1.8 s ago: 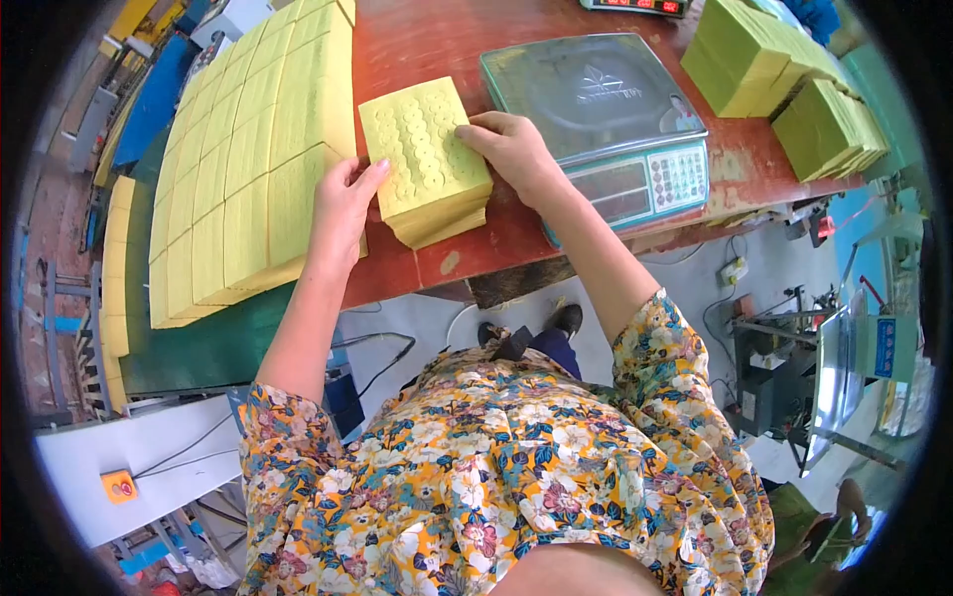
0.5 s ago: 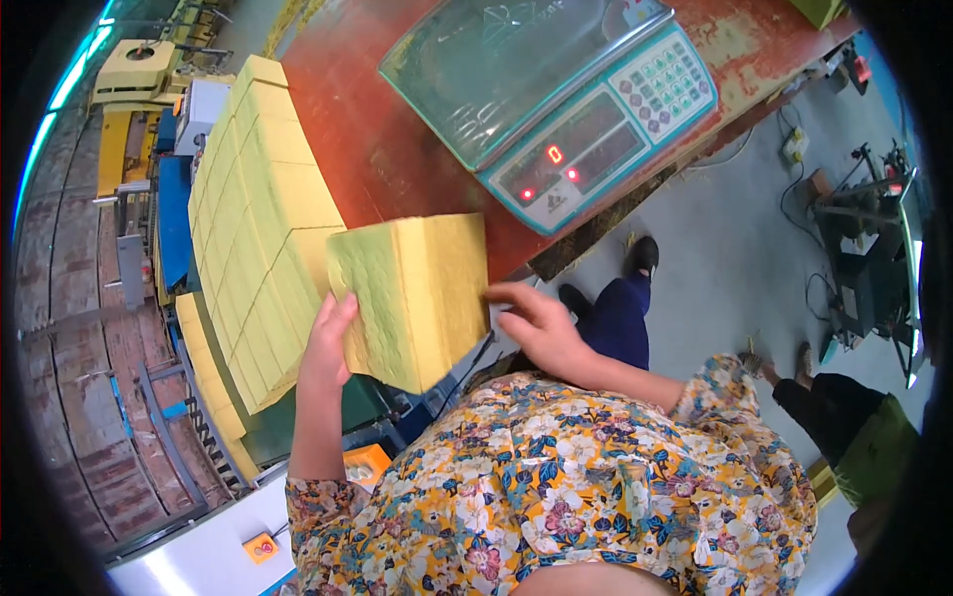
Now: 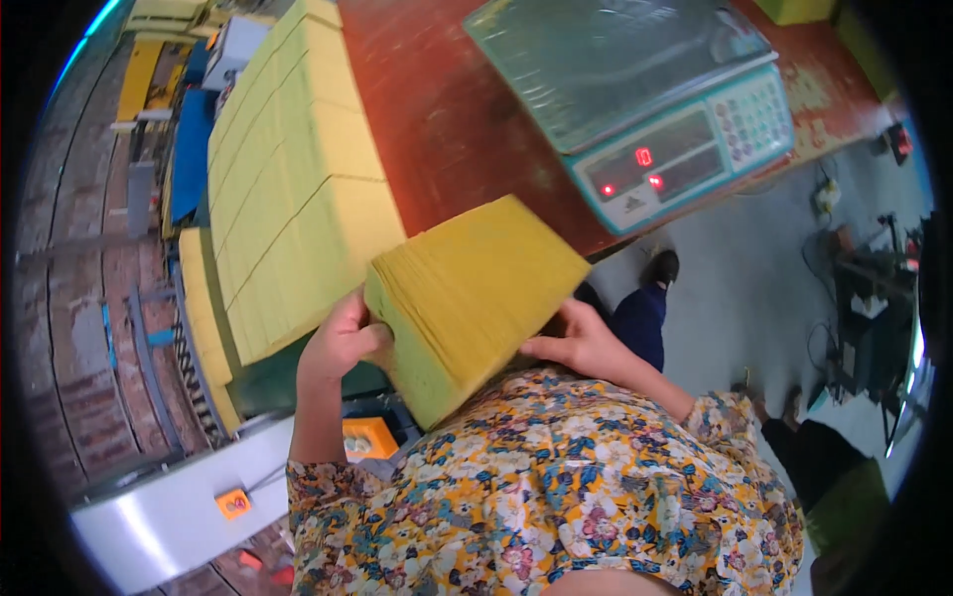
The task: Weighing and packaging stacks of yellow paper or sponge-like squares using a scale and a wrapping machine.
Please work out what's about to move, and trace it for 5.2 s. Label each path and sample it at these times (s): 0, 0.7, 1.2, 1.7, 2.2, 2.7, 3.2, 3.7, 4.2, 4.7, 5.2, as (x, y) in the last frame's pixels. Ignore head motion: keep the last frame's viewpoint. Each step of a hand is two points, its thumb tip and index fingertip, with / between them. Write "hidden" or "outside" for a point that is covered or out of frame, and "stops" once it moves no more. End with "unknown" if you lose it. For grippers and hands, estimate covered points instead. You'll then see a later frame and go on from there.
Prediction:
stack of embossed yellow paper: (469, 305) (497, 296) (510, 256) (416, 277) (557, 54) outside outside outside outside stops
stack of embossed yellow paper: (340, 246) (340, 246) (340, 246) (340, 246) (340, 246) (340, 246) (340, 246) (340, 246) (340, 246) (362, 237) (394, 253)
left hand: (392, 330)/(400, 282) (433, 353)/(407, 253) (499, 358)/(408, 240) (325, 282)/(343, 249) (384, 9)/(399, 3) unknown
right hand: (527, 350)/(516, 314) (537, 307)/(529, 277) (533, 341)/(512, 325) (497, 302)/(470, 260) (732, 62)/(670, 39) unknown

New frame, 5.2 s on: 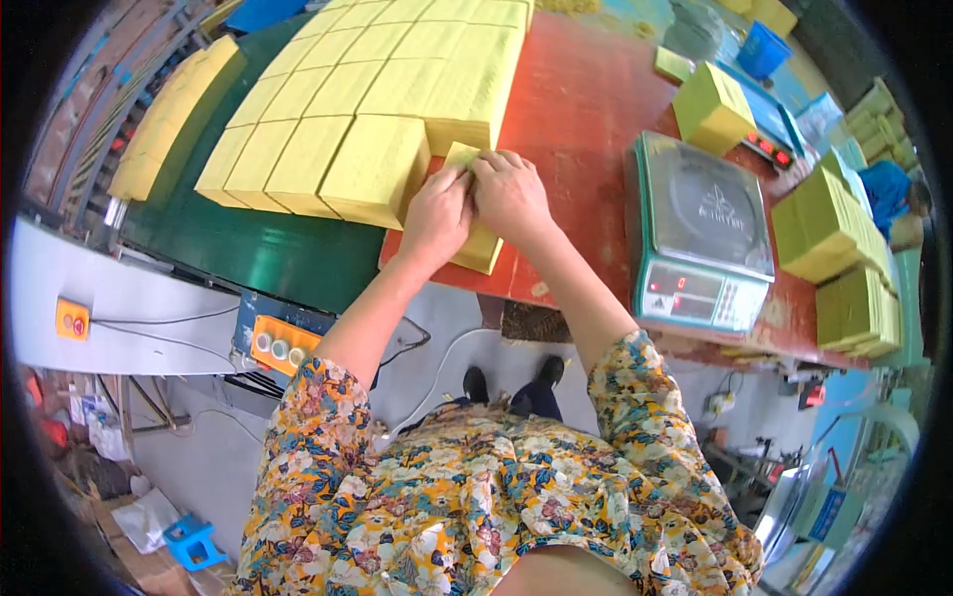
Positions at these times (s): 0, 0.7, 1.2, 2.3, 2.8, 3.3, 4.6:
stack of embossed yellow paper: (471, 216) (533, 259) (738, 184) (738, 197) stops
stack of embossed yellow paper: (465, 112) (465, 112) (465, 112) (483, 112) (536, 215) (526, 247) (540, 283)
left hand: (470, 193)/(471, 174) (505, 237)/(507, 216) (710, 186)/(714, 183) (503, 112)/(464, 81) (508, 235)/(538, 189) (473, 269)/(489, 211) (509, 285)/(514, 283)
right hand: (484, 184)/(479, 168) (549, 336)/(541, 318) (771, 210)/(775, 182) (597, 254)/(590, 231) (566, 145)/(567, 125) (557, 247)/(566, 245) (595, 322)/(560, 324)

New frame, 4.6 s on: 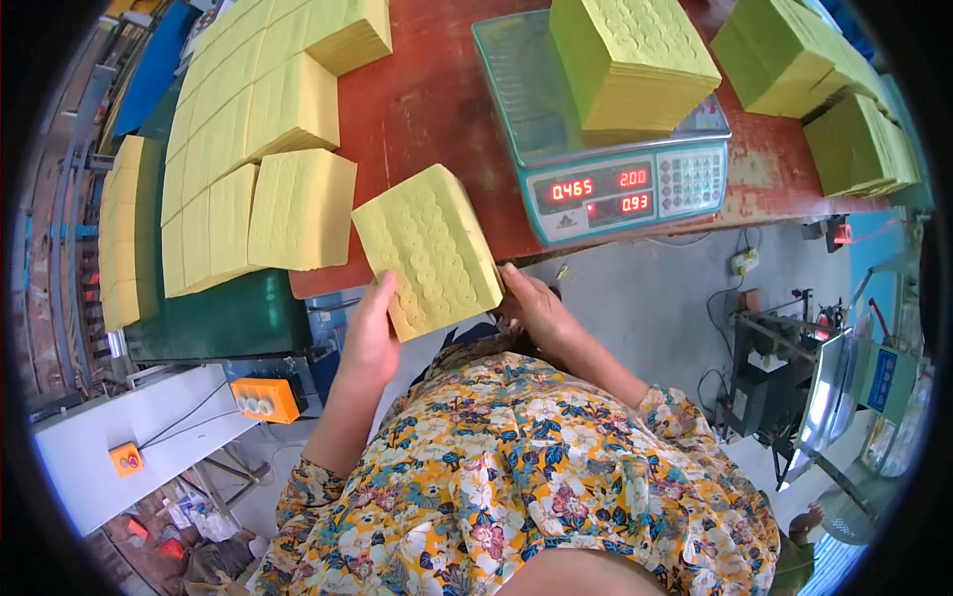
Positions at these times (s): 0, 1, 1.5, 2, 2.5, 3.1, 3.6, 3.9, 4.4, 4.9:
stack of embossed yellow paper: (631, 60) (631, 60) (631, 60) (631, 60) (631, 60) (605, 90) (592, 91) (635, 88) stops
stack of embossed yellow paper: (427, 250) outside outside outside outside outside outside outside stops
left hand: (386, 274)/(403, 261) (435, 21)/outside outside outside outside outside outside (446, 3)/(476, 4) (382, 291)/(446, 259) (401, 281)/(459, 258)
right hand: (509, 265)/(481, 275) (678, 53)/(645, 34) (706, 24)/(679, 30) (690, 27)/(662, 27) outside outside outside (737, 41)/(714, 20) (722, 332)/(726, 300) (714, 312)/(714, 285)

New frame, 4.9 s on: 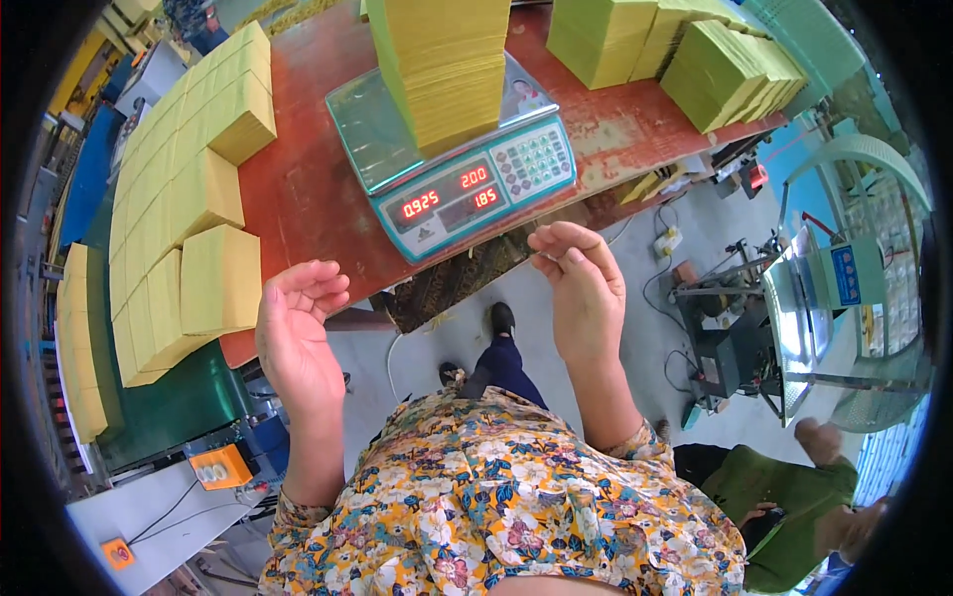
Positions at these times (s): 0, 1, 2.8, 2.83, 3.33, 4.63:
stack of embossed yellow paper: (450, 101) (450, 101) (450, 101) (450, 101) (421, 126) (652, 115)
stack of embossed yellow paper: (439, 33) (439, 33) (439, 33) (439, 33) (391, 40) (632, 68)
thin bunch of yellow paper sheets: hidden outside (579, 138) stops
left hand: (267, 292)/(312, 269) (418, 1)/outside outside outside (362, 81)/(381, 80) (636, 23)/(626, 40)
right hand: (574, 253)/(561, 228) (571, 117)/(556, 109) (596, 136)/(592, 120) (589, 128)/(584, 114) (478, 70)/(465, 64) (682, 132)/(647, 125)

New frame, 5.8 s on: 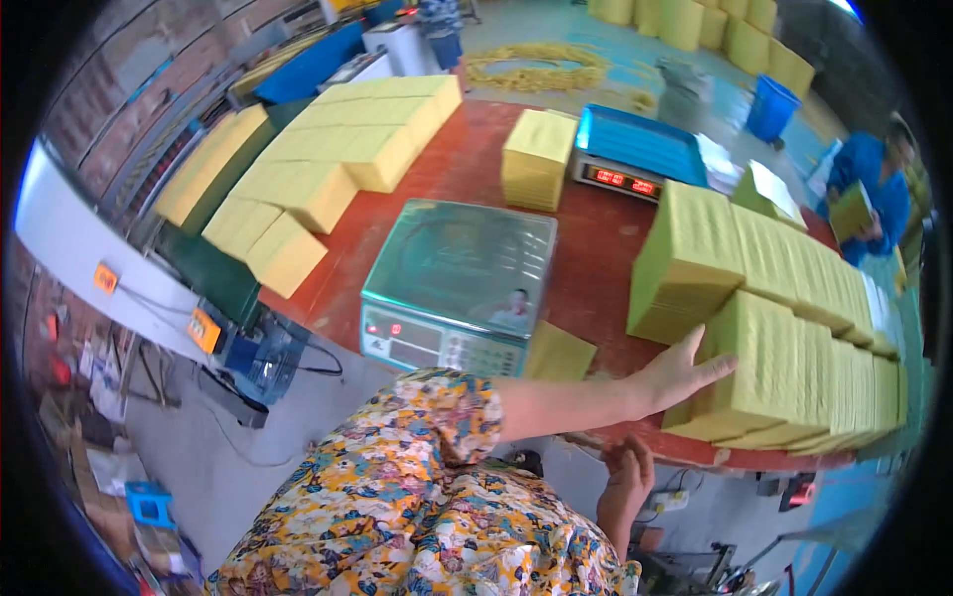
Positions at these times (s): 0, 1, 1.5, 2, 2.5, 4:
stack of embossed yellow paper: (703, 390) (686, 378) stops
stack of embossed yellow paper: (378, 158) (378, 158) (380, 164) (385, 195) (306, 321) (452, 239)
stack of embossed yellow paper: (286, 255) (270, 239) (282, 252) stops
left hand: (731, 364)/(697, 330) (299, 253)/(306, 236) (388, 141)/(391, 134) (396, 172)/(398, 159) (288, 298)/(297, 275) (360, 185)/(378, 177)
right hand: (628, 452)/(630, 435) (311, 322)/(310, 315) (317, 335)/(319, 314) (319, 327)/(318, 315) (318, 357)/(315, 349) (382, 234)/(391, 199)

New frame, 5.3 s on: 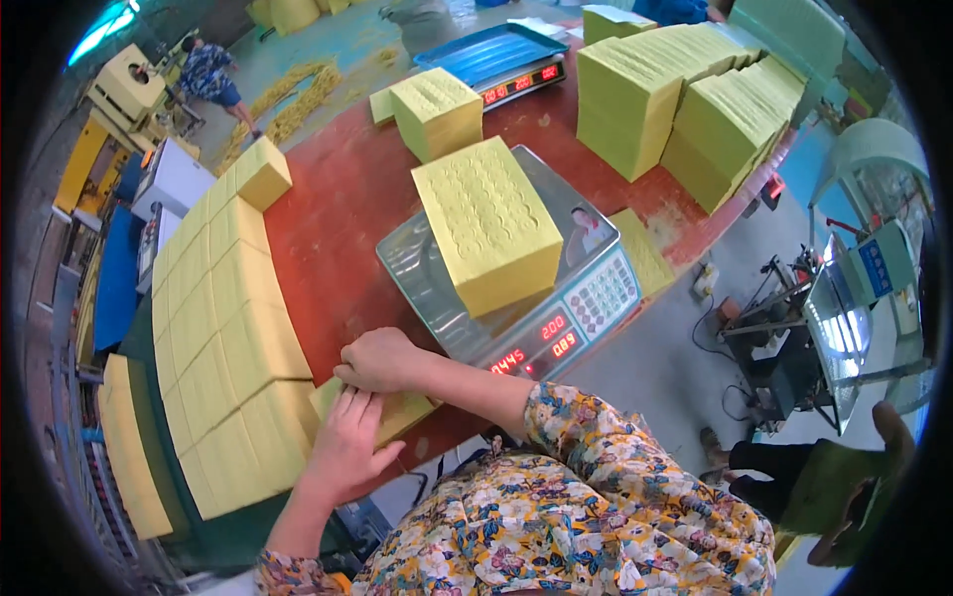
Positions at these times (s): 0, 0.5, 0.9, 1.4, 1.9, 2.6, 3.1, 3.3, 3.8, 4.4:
stack of embossed yellow paper: (488, 226) (488, 226) (488, 226) (488, 226) (488, 226) (488, 226) (489, 255) stops
stack of embossed yellow paper: (375, 405) (398, 452) (409, 457) (393, 276) (450, 162) (461, 158) (447, 168) (459, 169) (465, 191) (465, 191)
left hand: (390, 440)/(382, 392) (384, 490)/(399, 466) (387, 487)/(394, 466) (301, 328)/(334, 281) (401, 138)/(421, 153) (400, 138)/(415, 159) (407, 193)/(426, 173) (397, 194)/(413, 178) (458, 409)/(480, 395) (469, 415)/(487, 400)
right hand: (352, 375)/(354, 361) (427, 445)/(430, 417) (475, 440)/(470, 417) (484, 257)/(467, 238) (514, 146)/(496, 154) (523, 153)/(506, 157) (523, 137)/(478, 145) (539, 152)/(504, 147) (673, 364)/(638, 370) (778, 392)/(742, 446)

